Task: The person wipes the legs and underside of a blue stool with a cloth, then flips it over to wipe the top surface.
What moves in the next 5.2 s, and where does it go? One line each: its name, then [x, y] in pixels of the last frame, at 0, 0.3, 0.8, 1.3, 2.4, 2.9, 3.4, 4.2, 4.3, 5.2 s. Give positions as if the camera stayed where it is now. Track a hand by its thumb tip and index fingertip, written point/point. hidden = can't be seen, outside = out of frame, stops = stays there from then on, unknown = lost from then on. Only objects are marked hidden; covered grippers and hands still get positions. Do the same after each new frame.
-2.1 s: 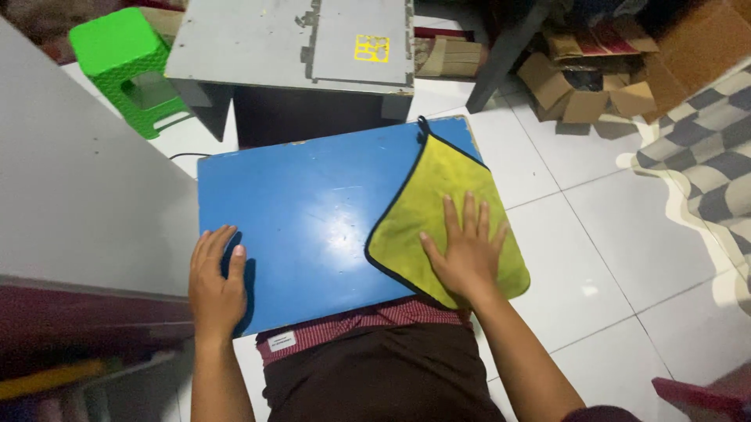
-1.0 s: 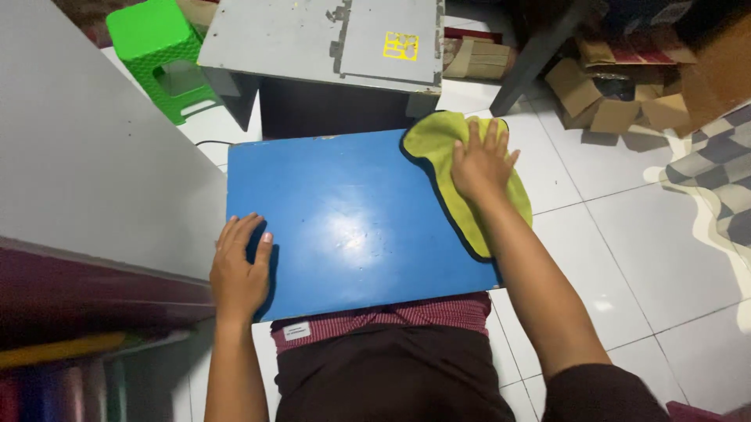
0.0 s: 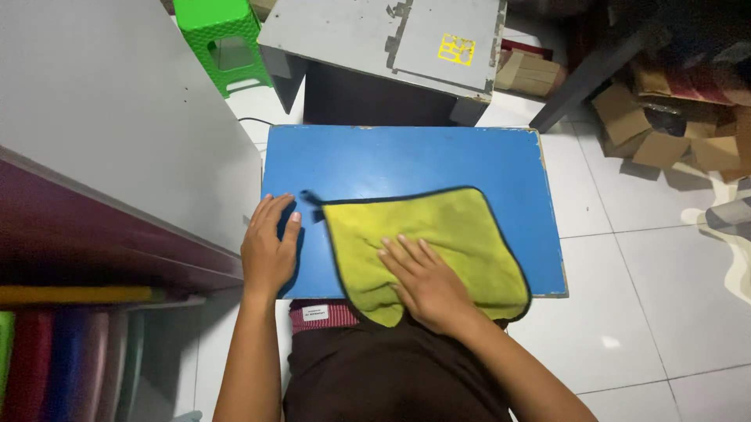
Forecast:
yellow-green cloth with black trim: [422, 252] [452, 240] [483, 179] [317, 186] [512, 208] [506, 181] [458, 169] [388, 252] [426, 251] [370, 169]
left hand: [296, 215]/[291, 198] [296, 215]/[290, 198] [287, 212]/[277, 191] [232, 215]/[227, 192] [263, 217]/[272, 207] [262, 217]/[272, 209] [264, 219]/[268, 208] [252, 221]/[262, 212] [258, 221]/[269, 214] [249, 220]/[261, 213]
right hand: [393, 285]/[382, 248] [428, 243]/[426, 215] [440, 159]/[450, 134] [267, 205]/[256, 178] [500, 192]/[509, 164] [497, 141]/[507, 119] [427, 139]/[432, 121] [355, 272]/[339, 236] [398, 267]/[391, 237] [329, 151]/[334, 125]

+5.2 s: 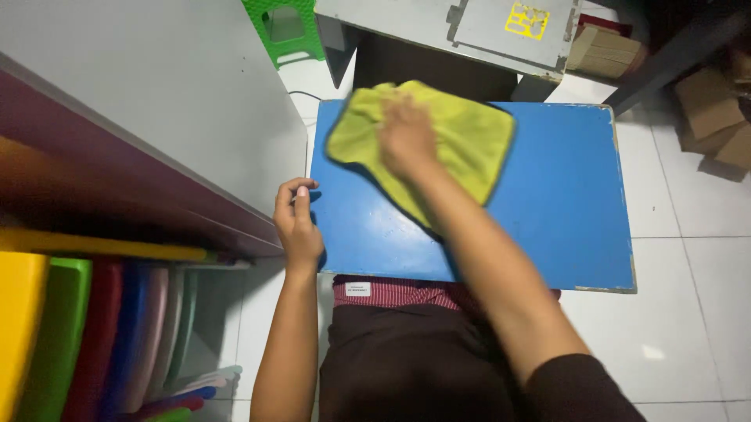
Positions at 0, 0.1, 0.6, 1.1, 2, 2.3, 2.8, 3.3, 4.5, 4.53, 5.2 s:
yellow-green cloth with black trim: [420, 148] [396, 149] [393, 228] [574, 247] [601, 288] [638, 249] [516, 191] [341, 214] [371, 149] [360, 150] [335, 234]
left hand: [301, 189]/[312, 183] [298, 191]/[307, 186] [263, 201]/[282, 183] [284, 191]/[308, 186] [315, 196]/[313, 189] [336, 203]/[332, 191] [379, 213]/[374, 175] [333, 196]/[298, 164] [282, 198]/[282, 177] [280, 199]/[280, 177] [259, 192]/[281, 182]
right hand: [380, 126]/[387, 100] [351, 127]/[355, 100] [349, 261]/[331, 230] [562, 233]/[575, 203] [652, 273]/[641, 279] [665, 227]/[714, 213] [492, 193]/[533, 152] [325, 216]/[320, 178] [348, 133]/[364, 98] [338, 137]/[352, 102] [299, 273]/[293, 233]

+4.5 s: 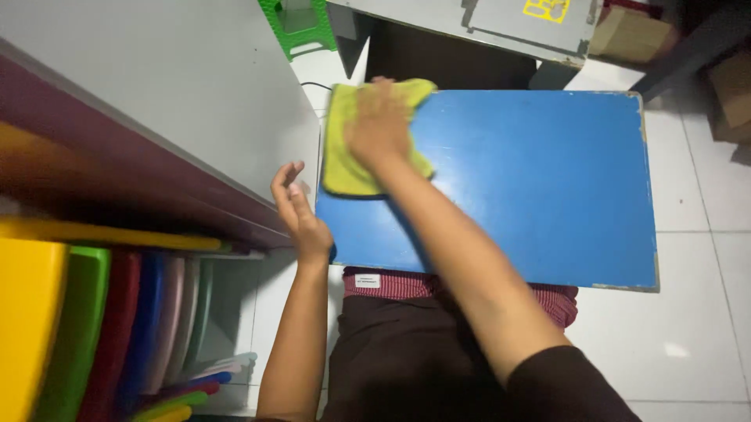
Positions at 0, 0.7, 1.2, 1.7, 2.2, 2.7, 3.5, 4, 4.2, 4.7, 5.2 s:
yellow-green cloth with black trim: [373, 137] [346, 222] [462, 201] [565, 218] [555, 216] [439, 216] [557, 253] [552, 141] [526, 139] [348, 143] [363, 202]
left hand: [292, 186]/[292, 165] [271, 179]/[293, 170] [299, 178]/[316, 173] [373, 193]/[356, 160] [375, 196]/[356, 162] [384, 206]/[375, 169] [383, 207]/[377, 172] [381, 208]/[376, 173] [381, 206]/[375, 172] [350, 189]/[326, 160] [375, 207]/[363, 174]
right hand: [350, 124]/[365, 87] [310, 261]/[305, 221] [460, 190]/[463, 158] [532, 213]/[566, 178] [525, 217]/[556, 177] [416, 231]/[432, 186] [518, 262]/[549, 219] [538, 107]/[572, 83] [524, 101]/[560, 83] [328, 164]/[322, 135] [482, 173]/[487, 145]

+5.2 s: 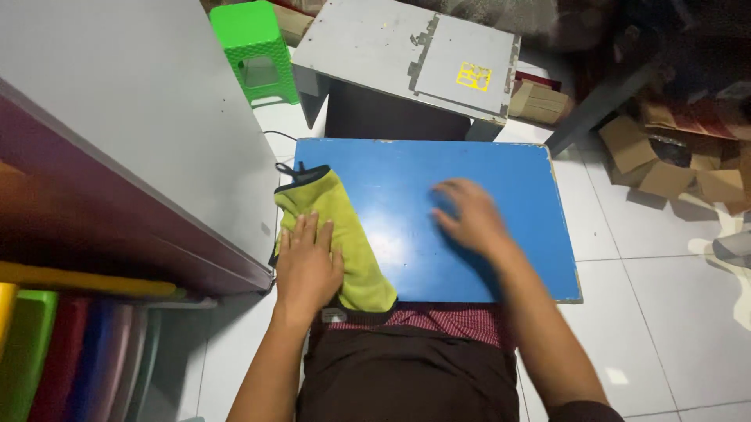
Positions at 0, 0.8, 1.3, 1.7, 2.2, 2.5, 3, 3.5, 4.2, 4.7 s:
yellow-green cloth with black trim: [329, 243] [472, 211] [328, 182] [320, 264] [325, 179] [410, 189] [503, 206] [363, 253] [409, 241] [499, 244]
left hand: [340, 247]/[328, 217] [500, 247]/[496, 199] [367, 192]/[347, 157] [357, 283]/[336, 236] [361, 182]/[337, 145] [453, 198]/[435, 154] [533, 231]/[534, 192] [396, 270]/[388, 227] [442, 269]/[436, 225] [531, 276]/[531, 231]
right hand: [434, 212]/[436, 189] [526, 232]/[558, 207] [528, 235]/[555, 212] [525, 233]/[553, 212] [527, 235]/[555, 213] [526, 233]/[555, 212] [536, 233]/[547, 211] [539, 237]/[553, 217] [541, 235]/[555, 216] [543, 236]/[547, 224]

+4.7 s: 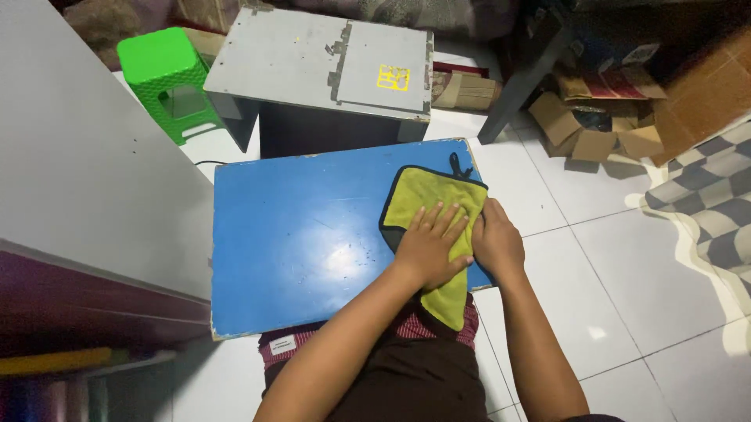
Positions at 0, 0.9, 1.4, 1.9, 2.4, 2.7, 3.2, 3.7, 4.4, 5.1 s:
yellow-green cloth with black trim: [437, 232] [244, 218] [260, 282] [261, 186] [435, 183] [435, 183] [251, 223] [290, 256] [429, 239] [237, 273]
left hand: [471, 259]/[465, 214] [268, 215]/[236, 187] [293, 293]/[264, 254] [297, 176]/[271, 147] [468, 200]/[462, 165] [462, 198]/[457, 162] [290, 233]/[265, 196] [339, 270]/[319, 225] [457, 270]/[457, 225] [265, 279]/[236, 241]

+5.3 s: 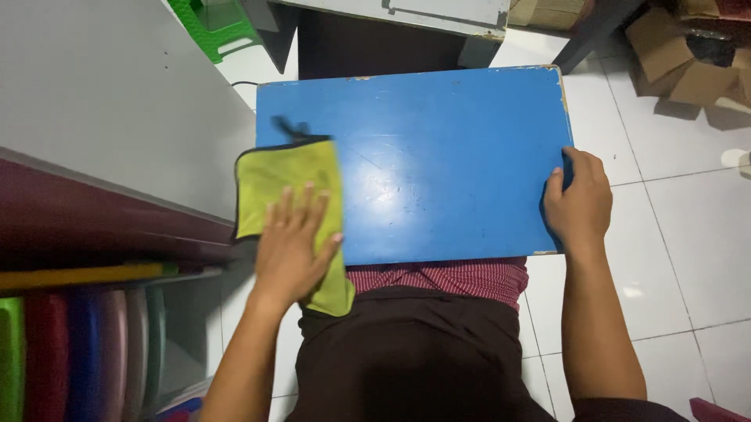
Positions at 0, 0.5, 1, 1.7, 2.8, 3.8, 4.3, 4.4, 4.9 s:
yellow-green cloth with black trim: [296, 217] [489, 206] [388, 151] [297, 226] [529, 201] [473, 118] [283, 129] [290, 134] [293, 225]
left hand: [341, 235]/[324, 190] [513, 255]/[530, 214] [426, 169]/[419, 129] [338, 245]/[322, 203] [581, 236]/[574, 186] [516, 107]/[503, 70] [322, 124]/[299, 90] [310, 127]/[287, 94] [319, 237]/[298, 195]
right hand: [559, 171]/[569, 150] [564, 175]/[568, 148] [561, 172]/[569, 151] [560, 170]/[569, 149] [597, 159]/[569, 150] [559, 169]/[568, 152] [546, 172]/[572, 150] stops

